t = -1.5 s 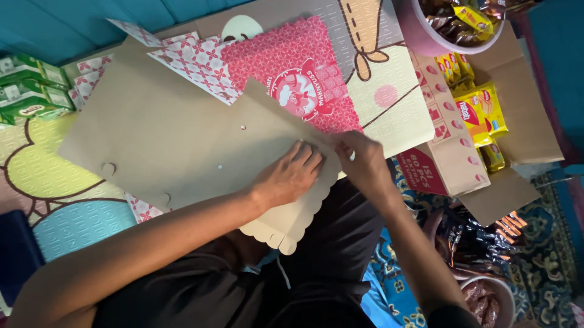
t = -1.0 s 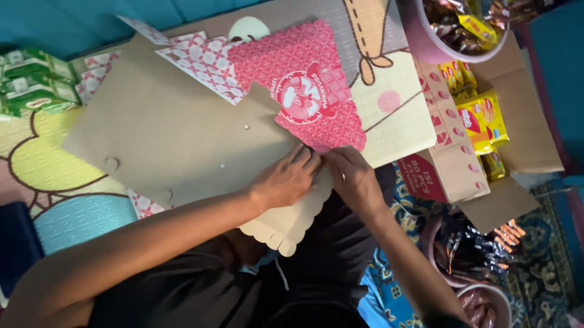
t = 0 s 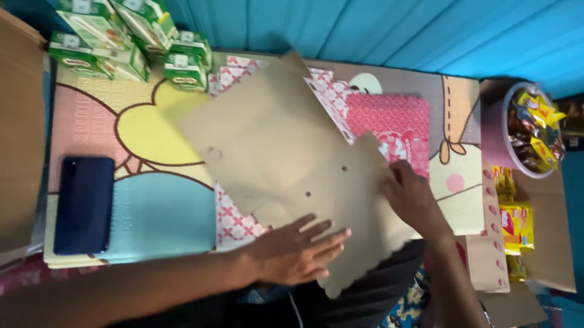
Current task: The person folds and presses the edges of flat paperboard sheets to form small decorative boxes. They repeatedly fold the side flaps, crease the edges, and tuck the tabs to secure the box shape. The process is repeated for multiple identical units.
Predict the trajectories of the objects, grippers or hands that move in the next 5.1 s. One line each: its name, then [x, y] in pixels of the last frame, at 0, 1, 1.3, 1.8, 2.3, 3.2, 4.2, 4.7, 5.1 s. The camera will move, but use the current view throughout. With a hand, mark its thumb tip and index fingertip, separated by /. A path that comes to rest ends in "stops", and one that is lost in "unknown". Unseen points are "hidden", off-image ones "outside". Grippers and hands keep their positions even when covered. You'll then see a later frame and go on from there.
die-cut paperboard box sheet with pink print: [312, 171] [399, 208] [406, 206] [351, 168] [360, 156] [349, 161] [344, 163] [343, 167] [342, 168]
left hand: [326, 273]/[341, 243] [302, 274]/[314, 237] [309, 252]/[316, 216] [295, 227]/[305, 198] [294, 228]/[294, 209] [288, 225]/[280, 218] [284, 219]/[277, 218] stops
right hand: [387, 182]/[389, 173] [455, 257]/[445, 253] [442, 268]/[434, 257] [342, 213]/[336, 207] [370, 220]/[363, 222] [311, 247]/[338, 215] [300, 247]/[318, 218] [290, 254]/[303, 225] [280, 256]/[292, 229]

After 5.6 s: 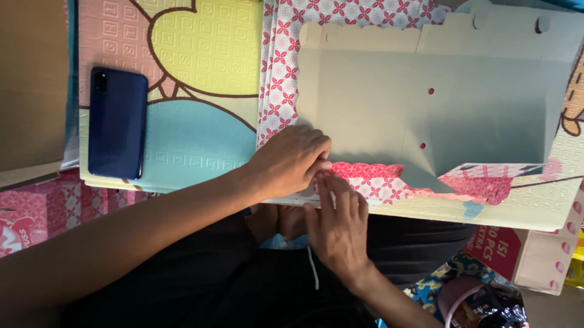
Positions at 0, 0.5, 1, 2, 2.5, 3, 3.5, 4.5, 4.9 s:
right hand: [308, 206]/[319, 177] [311, 205]/[317, 177] [324, 202]/[328, 176] [343, 203]/[354, 175] [362, 199]/[373, 173] [370, 201]/[384, 176] [367, 202]/[385, 176] [301, 230]/[334, 194] [302, 215]/[337, 172]

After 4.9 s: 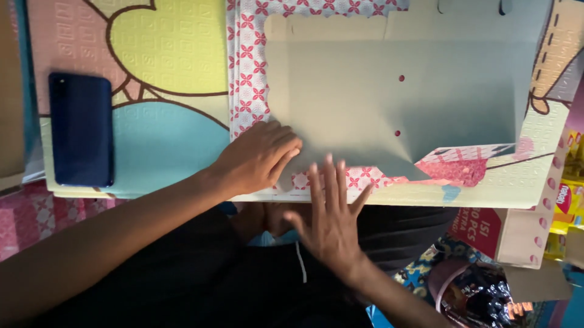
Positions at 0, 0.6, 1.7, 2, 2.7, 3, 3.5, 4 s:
left hand: [294, 153]/[293, 153] [292, 154]/[291, 154] [367, 154]/[381, 76] [348, 140]/[383, 77] [352, 158]/[377, 77] [334, 159]/[366, 70] [333, 160]/[362, 68] [316, 151]/[349, 59]
right hand: [283, 213]/[316, 167] [282, 222]/[313, 179] [294, 216]/[335, 182] [292, 202]/[335, 162] [285, 214]/[326, 177] [287, 219]/[329, 185] [284, 215]/[321, 178] [286, 200]/[328, 160]

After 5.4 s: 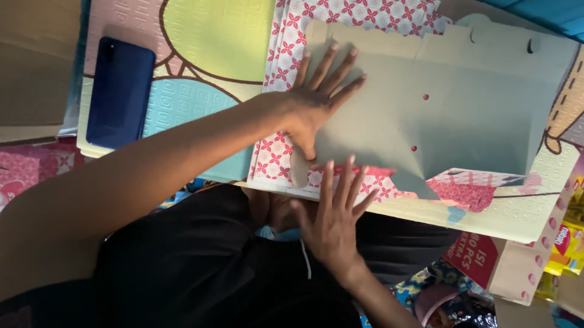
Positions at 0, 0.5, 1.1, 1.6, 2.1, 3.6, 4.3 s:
left hand: [302, 157]/[361, 77] [322, 166]/[361, 80] [341, 167]/[392, 89] [355, 171]/[399, 91] [362, 173]/[394, 89] [383, 151]/[393, 89] [310, 170]/[315, 147]
right hand: [291, 204]/[330, 165] [291, 222]/[329, 185] [283, 225]/[324, 190] [284, 211]/[326, 181] [290, 211]/[325, 179] [291, 205]/[331, 168] [334, 208]/[368, 181]

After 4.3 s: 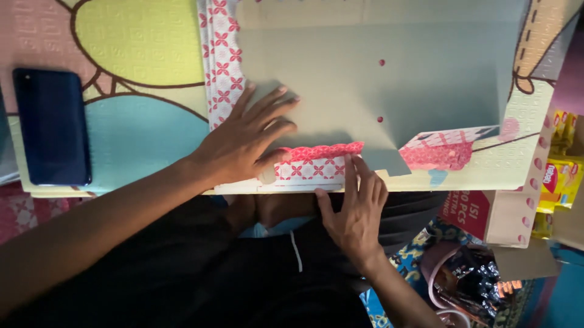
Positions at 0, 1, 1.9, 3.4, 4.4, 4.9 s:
die-cut paperboard box sheet with pink print: [374, 89] [364, 92] [357, 93] [364, 91] stops
left hand: [286, 156]/[287, 132] [281, 147]/[270, 149] [276, 143]/[270, 140] [276, 144]/[271, 142] stops
right hand: [319, 190]/[348, 157] [286, 192]/[314, 156] [255, 199]/[278, 160] [277, 198]/[298, 160] [295, 189]/[318, 156] [301, 187]/[328, 155]

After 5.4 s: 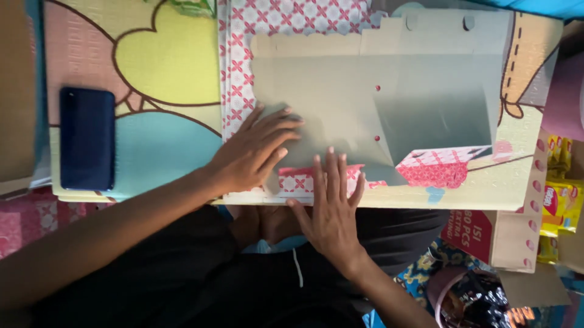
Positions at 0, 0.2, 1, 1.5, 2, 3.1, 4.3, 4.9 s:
right hand: [286, 198]/[316, 157] [284, 220]/[319, 184] [278, 208]/[316, 168] [274, 220]/[313, 183] [276, 227]/[311, 188] [276, 223]/[311, 183] [273, 220]/[310, 183] [269, 210]/[307, 168]

